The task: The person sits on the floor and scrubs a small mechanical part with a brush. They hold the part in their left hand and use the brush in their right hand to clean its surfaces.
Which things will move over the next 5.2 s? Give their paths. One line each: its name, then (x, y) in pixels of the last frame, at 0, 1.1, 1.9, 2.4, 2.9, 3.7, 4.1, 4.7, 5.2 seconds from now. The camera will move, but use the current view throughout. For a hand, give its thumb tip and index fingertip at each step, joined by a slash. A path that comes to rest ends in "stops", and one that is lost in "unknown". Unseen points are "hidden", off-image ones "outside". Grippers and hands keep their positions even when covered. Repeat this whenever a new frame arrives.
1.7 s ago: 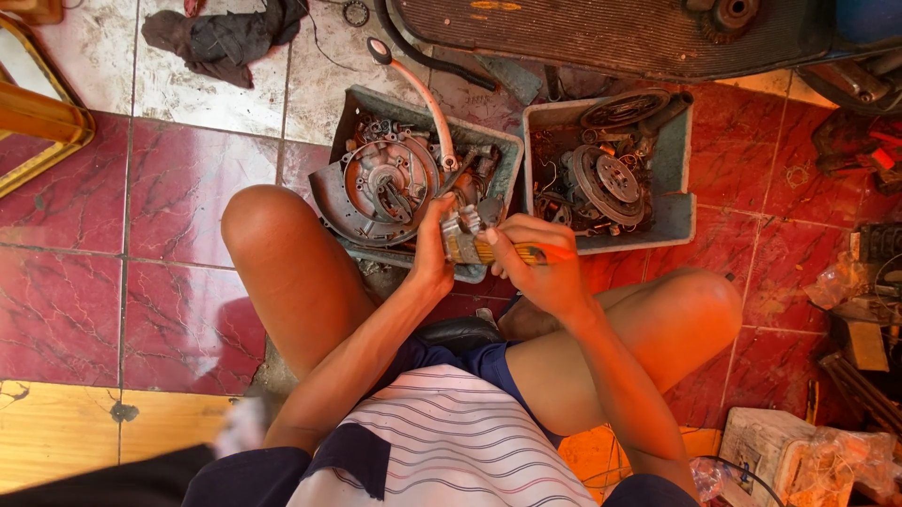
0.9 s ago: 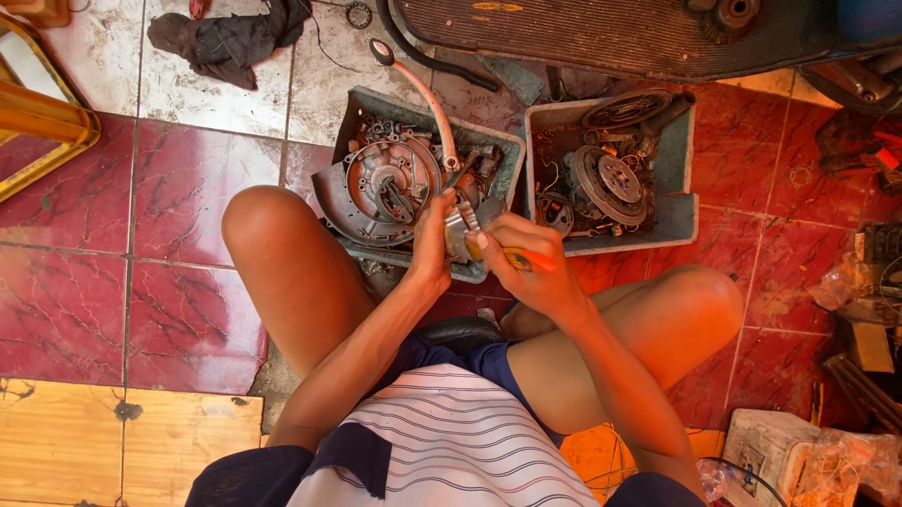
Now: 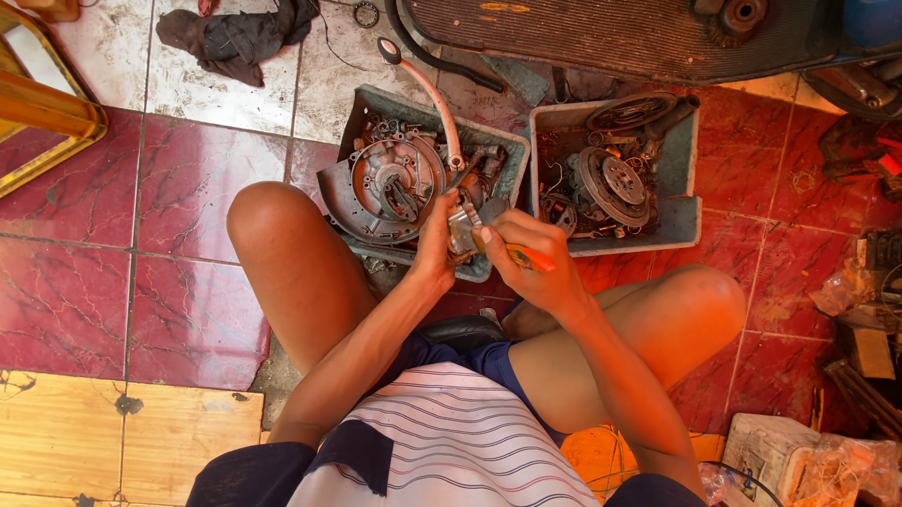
small silver metal carburetor: (464, 228) (453, 227) (459, 233) (463, 235) (459, 238) (464, 238) (467, 255) (466, 270) (465, 208)
yellow paintbrush with orange tip: (507, 248) (522, 238) (529, 235) (529, 245) (517, 240) (527, 232) (545, 267) (558, 326) (543, 279)
left hand: (456, 190)/(458, 204) (444, 190)/(457, 192) (454, 198)/(462, 190) (454, 199)/(470, 195) (456, 198)/(479, 207) (453, 203)/(472, 211) (456, 214)/(485, 225) (466, 207)/(465, 226) (469, 170)/(456, 175)
right hand: (486, 226)/(493, 258) (498, 224)/(491, 221) (507, 214)/(492, 226) (496, 230)/(493, 246) (490, 222)/(472, 230) (526, 203)/(498, 215) (542, 244)/(507, 235) (523, 326)/(503, 293) (514, 271)/(497, 251)

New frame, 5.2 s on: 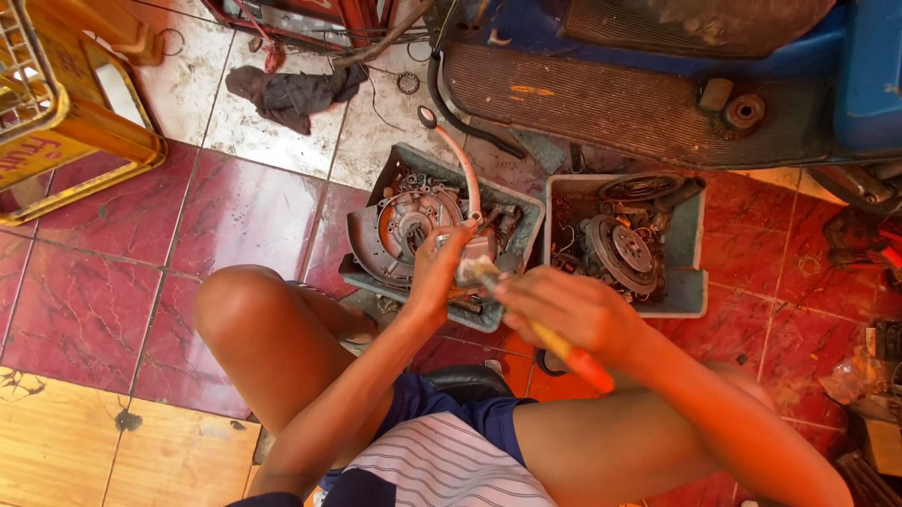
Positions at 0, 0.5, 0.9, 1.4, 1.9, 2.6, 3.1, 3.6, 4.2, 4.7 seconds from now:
small silver metal carburetor: (468, 258) (466, 229) (469, 235) (476, 237) (474, 236) (474, 235) (476, 232) (473, 242) stops
yellow paintbrush with orange tip: (537, 325) (553, 277) (552, 279) (547, 265) (545, 270) (540, 253) (537, 269) (566, 269) (551, 276) (550, 282)
left hand: (473, 224)/(461, 228) (480, 207)/(463, 206) (486, 214)/(467, 212) (469, 210)/(467, 214) (496, 214)/(475, 217) (497, 216)/(472, 224) (492, 205)/(475, 214) (469, 202)/(464, 211) stops
right hand: (511, 317)/(496, 298) (528, 265)/(506, 250) (522, 257)/(501, 245) (523, 249)/(505, 244) (528, 248)/(508, 240) (521, 226)/(508, 224) (521, 245)/(501, 237) (539, 240)/(518, 232) (523, 254)/(497, 243) (517, 260)/(493, 253)

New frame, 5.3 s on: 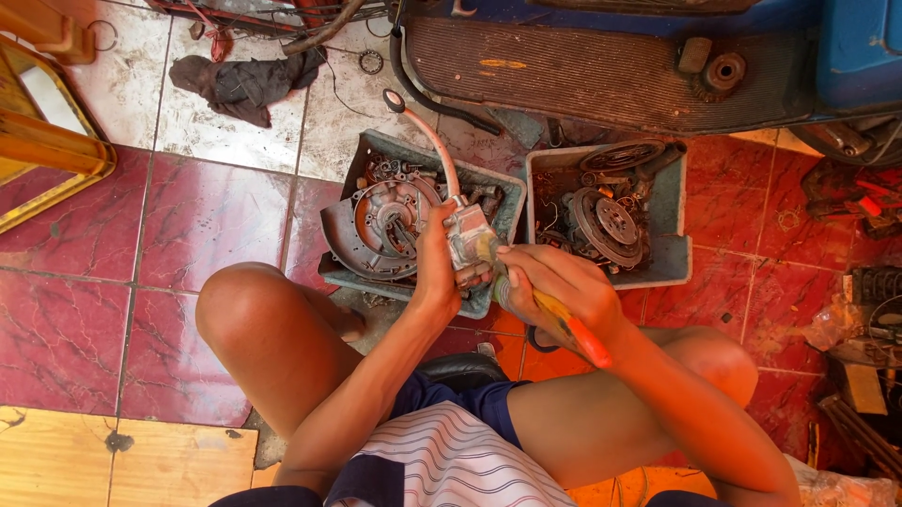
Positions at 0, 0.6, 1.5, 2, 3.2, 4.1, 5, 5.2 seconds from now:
small silver metal carburetor: (469, 242) (464, 241) (451, 241) (443, 239) (464, 279) (470, 288) (476, 300) (475, 302)
yellow paintbrush with orange tip: (543, 300) (530, 306) (508, 326) (494, 328) (582, 302) (580, 301) (594, 329) (592, 336)
left hand: (459, 205)/(470, 216) (443, 200)/(490, 226) (420, 203)/(454, 217) (416, 196)/(459, 212) (471, 223)/(497, 261) (476, 231)/(512, 265) (484, 244)/(510, 293) (480, 248)/(503, 293)
right hand: (514, 273)/(497, 263) (499, 278)/(489, 260) (482, 305)/(466, 288) (463, 328)/(454, 310) (544, 285)/(516, 296) (538, 284)/(520, 302) (552, 309)/(543, 333) (557, 318)/(541, 341)

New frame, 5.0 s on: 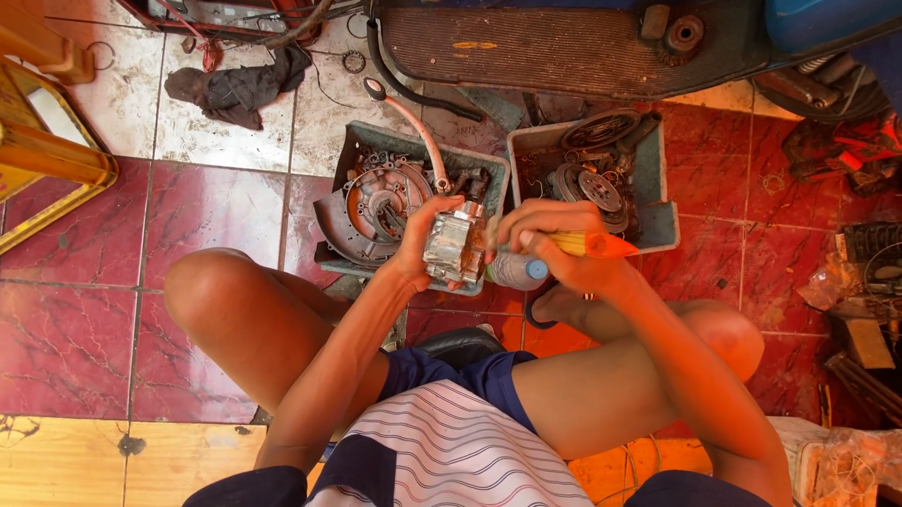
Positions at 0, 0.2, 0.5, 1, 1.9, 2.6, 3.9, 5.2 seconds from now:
small silver metal carburetor: (454, 244) (453, 247) (455, 250) (458, 258) (460, 272) (457, 207) (467, 223) (468, 236)
yellow paintbrush with orange tip: (558, 244) (557, 251) (553, 263) (546, 302) (537, 272) (536, 204) (500, 250) (501, 245)
left hand: (456, 188)/(486, 236) (452, 193)/(480, 238) (455, 195)/(484, 239) (445, 210)/(475, 236) (456, 240)/(470, 246) (463, 179)/(464, 181) (451, 185)/(463, 203) (459, 196)/(469, 217)
right hand: (517, 229)/(513, 256) (523, 237)/(512, 264) (522, 246)/(513, 267) (515, 292)/(502, 303) (511, 263)/(494, 269) (514, 184)/(495, 180) (468, 238)/(453, 233) (481, 225)/(470, 224)

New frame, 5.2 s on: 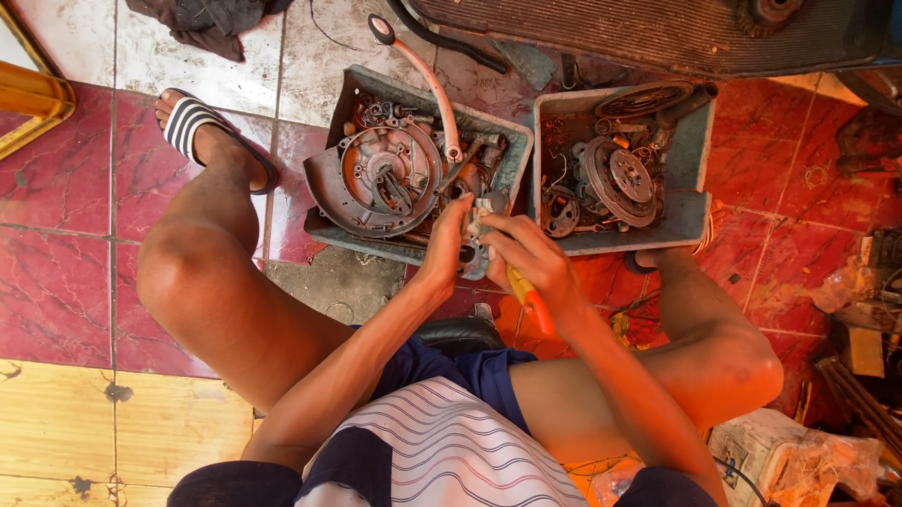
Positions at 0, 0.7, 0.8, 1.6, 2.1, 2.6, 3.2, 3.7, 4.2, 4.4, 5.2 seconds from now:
small silver metal carburetor: (476, 237) (478, 239) (480, 241) (484, 248) (485, 255) (486, 257) (491, 265) (494, 272) (507, 280) (511, 285) (519, 294)
yellow paintbrush with orange tip: (516, 275) (522, 274) (525, 270) (521, 272) (522, 270) (524, 270) (544, 262) (543, 250) (568, 230) (569, 223) (580, 231)
left hand: (471, 192)/(480, 213) (472, 194)/(486, 205) (469, 196)/(487, 212) (468, 196)/(476, 204) (469, 193)/(472, 201) (462, 199)/(467, 210) (460, 203)/(484, 216) (476, 211)/(498, 228) (504, 215)/(498, 224) (509, 227)/(501, 229) (503, 244)/(532, 232)
right hand: (496, 248)/(482, 245) (488, 249)/(470, 244) (493, 251)/(470, 248) (494, 242)/(481, 235) (486, 246)/(481, 243) (485, 256)/(480, 259) (508, 234)/(501, 254) (515, 224)/(511, 251) (550, 204)/(525, 227) (550, 204)/(529, 233) (554, 212)/(528, 235)

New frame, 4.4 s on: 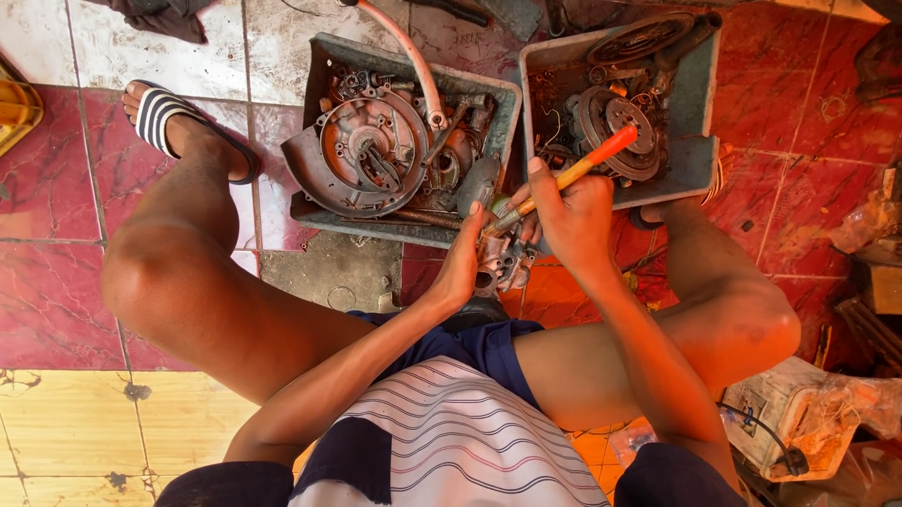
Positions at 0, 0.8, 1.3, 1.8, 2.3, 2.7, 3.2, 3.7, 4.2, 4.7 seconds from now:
small silver metal carburetor: (502, 256) (511, 265) (503, 266) (495, 266) (499, 264) (483, 248) (473, 219) (472, 216) (473, 212) (472, 208)
yellow paintbrush with orange tip: (557, 184) (567, 192) (546, 225) (539, 239) (538, 220) (539, 241) (518, 257) stops
left hand: (491, 195)/(488, 198) (488, 214)/(521, 197) (487, 208)/(512, 191) (462, 218)/(480, 205) (474, 218)/(488, 204) (462, 190)/(494, 193) (443, 179)/(454, 184) (450, 171)/(445, 178) (439, 166)/(444, 170) (436, 168)/(443, 173)
right hand: (534, 166)/(514, 199) (538, 174)/(513, 202) (511, 206)/(502, 234) (517, 203)/(509, 221) (513, 191)/(509, 216) (497, 217)/(497, 244) (480, 239)/(474, 252) (470, 243)/(463, 250) (478, 243)/(474, 253) (471, 247)/(464, 252)

